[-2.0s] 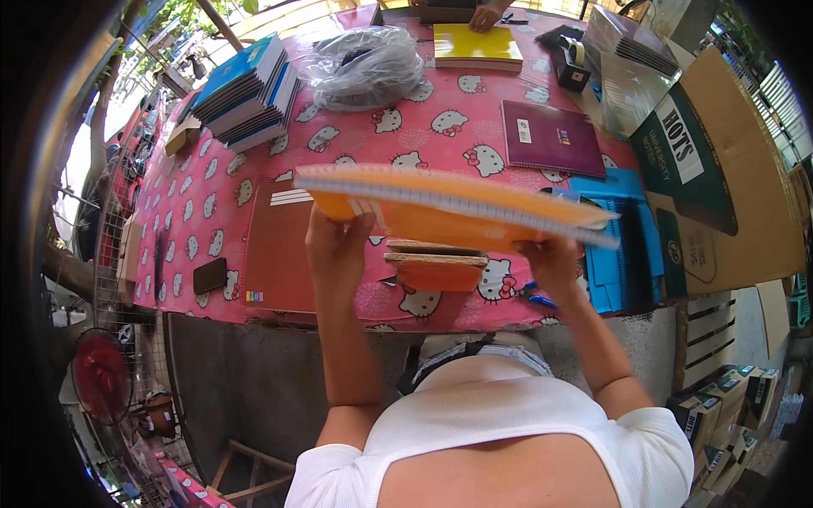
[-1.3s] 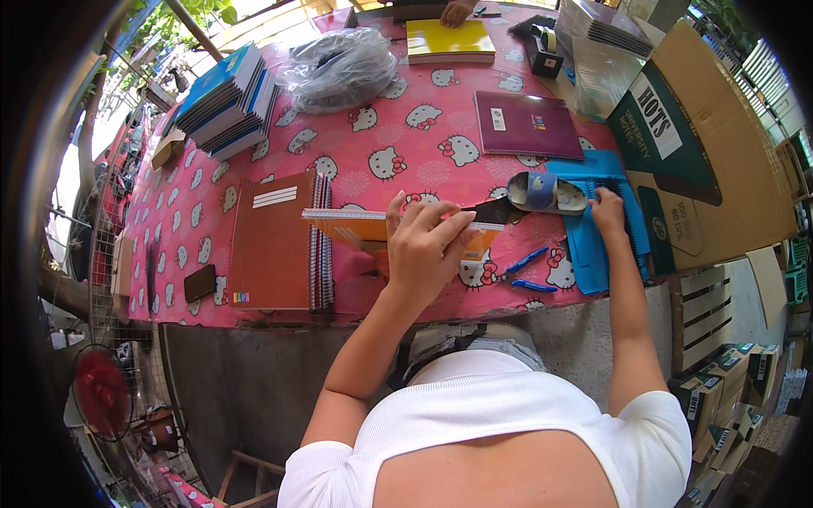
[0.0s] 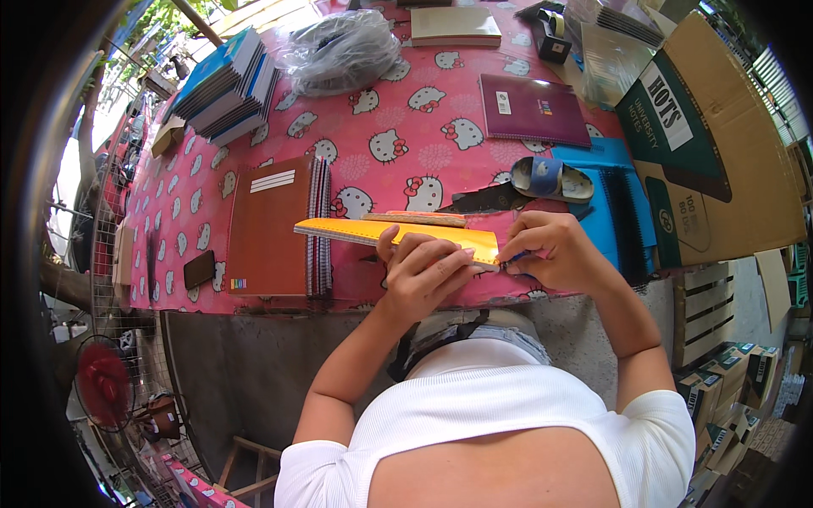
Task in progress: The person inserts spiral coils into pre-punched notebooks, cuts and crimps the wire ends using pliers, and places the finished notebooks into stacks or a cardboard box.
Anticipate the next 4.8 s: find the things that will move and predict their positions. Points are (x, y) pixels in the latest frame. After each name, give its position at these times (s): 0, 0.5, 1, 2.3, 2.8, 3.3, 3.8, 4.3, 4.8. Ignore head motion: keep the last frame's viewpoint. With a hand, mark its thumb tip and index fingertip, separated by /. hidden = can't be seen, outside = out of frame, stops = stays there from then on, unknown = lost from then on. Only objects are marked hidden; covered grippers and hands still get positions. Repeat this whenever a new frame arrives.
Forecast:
orange notebook: (396, 239) (391, 223) (390, 227) (396, 221) (414, 227) (411, 229) (411, 226) (424, 221) (415, 211)
black spiral coil: (514, 259) (514, 225) (511, 220) (533, 223) (521, 219) (499, 215) (482, 214) (460, 203) (445, 192)
blue and grey slipper: (551, 180) (551, 180) (551, 180) (500, 186) (487, 180) (500, 150) (446, 152) (389, 169) (372, 162)
left hand: (469, 269)/(468, 254) (472, 231)/(464, 215) (471, 227)/(466, 215) (463, 230)/(447, 219) (451, 224)/(432, 204) (419, 219)/(395, 207) (389, 213)/(349, 199) (368, 213)/(340, 197) (346, 203)/(306, 187)
right hand: (512, 267)/(503, 258) (509, 231)/(506, 209) (501, 226)/(504, 202) (514, 204)/(503, 176) (505, 194)/(490, 162) (486, 194)/(463, 160) (448, 189)/(419, 160) (421, 190)/(388, 159) (414, 175)/(387, 149)

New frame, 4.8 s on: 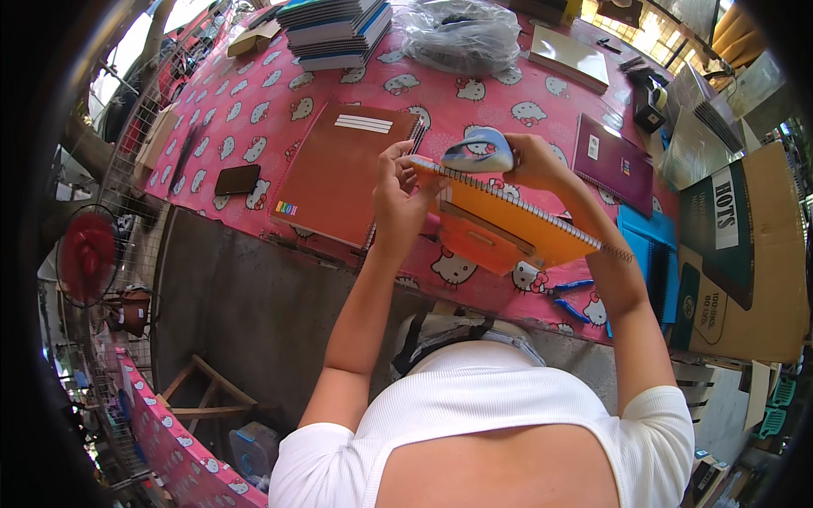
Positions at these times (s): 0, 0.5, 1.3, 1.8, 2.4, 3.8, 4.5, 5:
orange notebook: (506, 215) (506, 218) (485, 216) (482, 221) (332, 147) (348, 171) hidden hidden
black spiral coil: (527, 208) (515, 205) (543, 251) (543, 244) (275, 125) (299, 150) hidden hidden
blue and grey slipper: (479, 152) (491, 160) (634, 233) stops
blue-handled pliers: (564, 296) (564, 296) (566, 298) (538, 315) hidden (554, 295) stops
orange wooden notebook stand: (481, 244) (481, 244) (481, 244) (482, 242) (482, 240) (528, 138) stops
purple spiral notebook: (614, 164) (614, 164) (614, 164) (614, 164) (614, 164) (568, 59) (337, 172) (340, 173)
left hand: (444, 179)/(410, 146) (426, 179)/(415, 153) (528, 282)/(528, 271) (507, 283)/(516, 278) (246, 186)/(244, 201) (268, 195)/(273, 188) (258, 200)/(263, 194) (264, 208)/(260, 198)
right hand: (507, 181)/(491, 147) (523, 178)/(515, 157) (556, 310)/(568, 289) (545, 320)/(534, 311) (521, 267)/(541, 226) (631, 15)/outside (380, 132)/(394, 104) (528, 264)/(533, 219)

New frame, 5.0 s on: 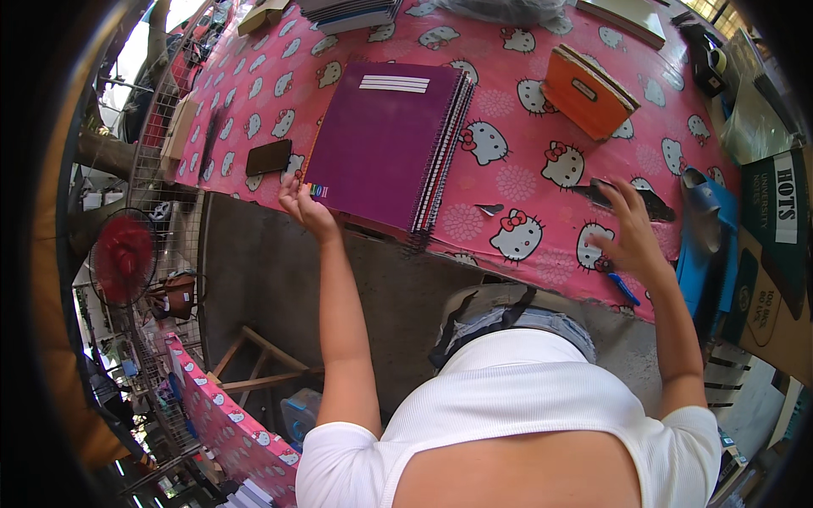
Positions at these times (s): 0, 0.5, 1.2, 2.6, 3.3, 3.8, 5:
blue-handled pliers: (619, 279) (622, 265) (448, 223) stops
left hand: (300, 184)/(295, 174) (410, 237)/(364, 227) (415, 234)/(399, 232) (418, 230)/(404, 235) (417, 228)/(399, 230) (428, 229)/(407, 222) (427, 230)/(416, 219)
right hand: (594, 237)/(601, 187) (616, 277)/(629, 248) (445, 229)/(454, 195) (440, 232)/(468, 196) (442, 236)/(476, 216) (449, 229)/(472, 193) (446, 234)/(466, 201)

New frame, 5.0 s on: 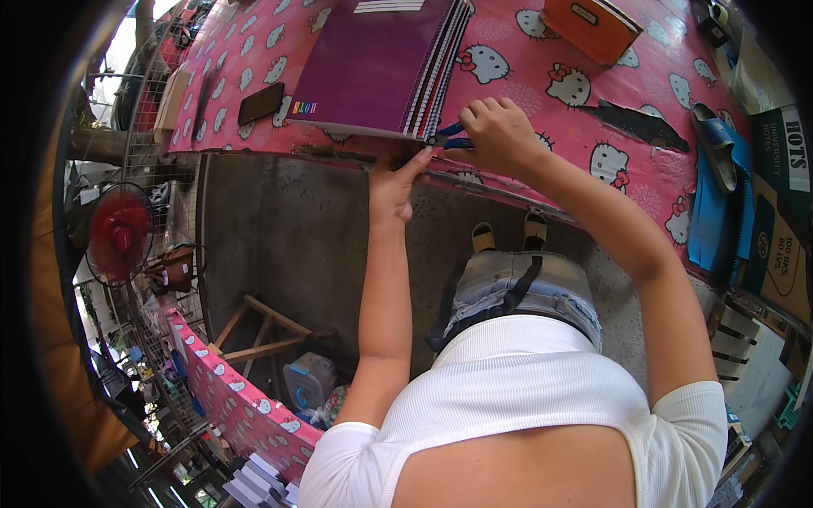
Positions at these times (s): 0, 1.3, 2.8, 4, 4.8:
blue-handled pliers: (451, 137) (454, 134) (460, 136) (455, 133) (540, 117)
bunch of black coil offcuts: (404, 157) (408, 156) (411, 165) (418, 162) (484, 168)
left hand: (427, 151)/(415, 143) (437, 151)/(424, 145) (425, 155)/(409, 148) (432, 153)/(425, 158) (486, 151)/(491, 150)
right hand: (448, 154)/(468, 121) (455, 152)/(474, 117) (461, 157)/(488, 137) (456, 148)/(472, 109) (531, 127)/(552, 92)

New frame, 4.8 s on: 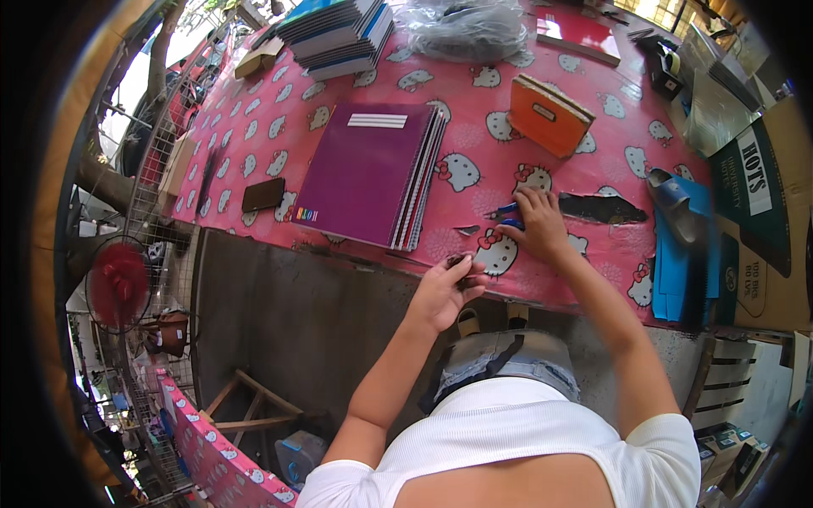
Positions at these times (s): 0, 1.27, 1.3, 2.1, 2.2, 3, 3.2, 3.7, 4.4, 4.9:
blue-handled pliers: (507, 216) (439, 236) (435, 236) (435, 236) (430, 234) (440, 249) (440, 236) (436, 241) (441, 238) (449, 250)
left hand: (460, 255)/(464, 253) (426, 182)/(422, 151) (423, 180)/(421, 151) (426, 187)/(421, 153) (425, 186)/(422, 153) (418, 194)/(431, 155) (422, 197)/(436, 156) (421, 205)/(438, 155) (419, 211)/(430, 160) (420, 210)/(430, 161)
right hand: (499, 226)/(517, 191) (442, 254)/(441, 225) (439, 253)/(438, 224) (431, 254)/(436, 226) (429, 249)/(433, 219) (424, 245)/(442, 241) (441, 255)/(444, 229) (432, 250)/(445, 238) (441, 253)/(441, 222) (436, 247)/(449, 244)

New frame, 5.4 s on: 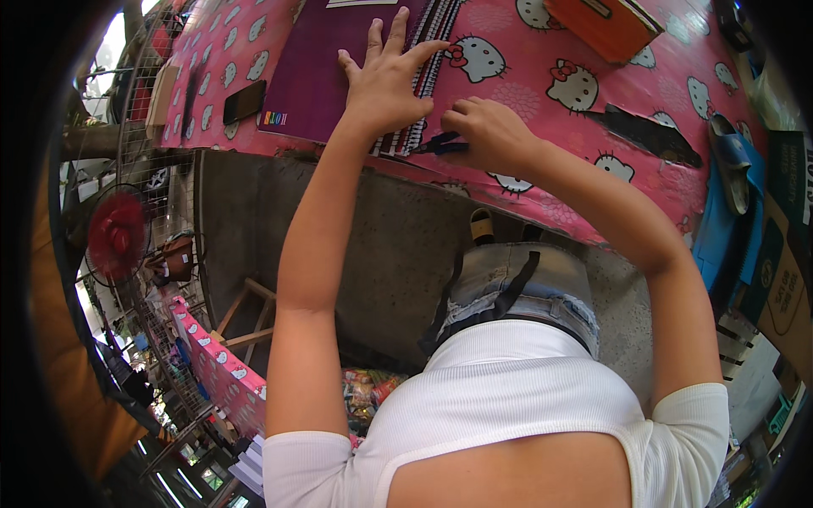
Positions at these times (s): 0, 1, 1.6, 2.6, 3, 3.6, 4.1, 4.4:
blue-handled pliers: (442, 145) (459, 158) (439, 155) (430, 157) (553, 142) stops
purple spiral notebook: (334, 67) (334, 67) (334, 67) (334, 67) (357, 62) (440, 51) (449, 34) (417, 19)
stack of spiral notebooks with brown cover: (428, 77) (428, 77) (428, 77) (428, 77) (428, 70) (386, 113) (419, 105) (425, 90)
right hand: (443, 159)/(442, 126) (440, 146)/(465, 137) (435, 151)/(453, 130) (444, 150)/(468, 123) (466, 180)/(479, 145) (529, 93)/(497, 92) (585, 59)/(517, 51) (559, 5)/(496, 19)

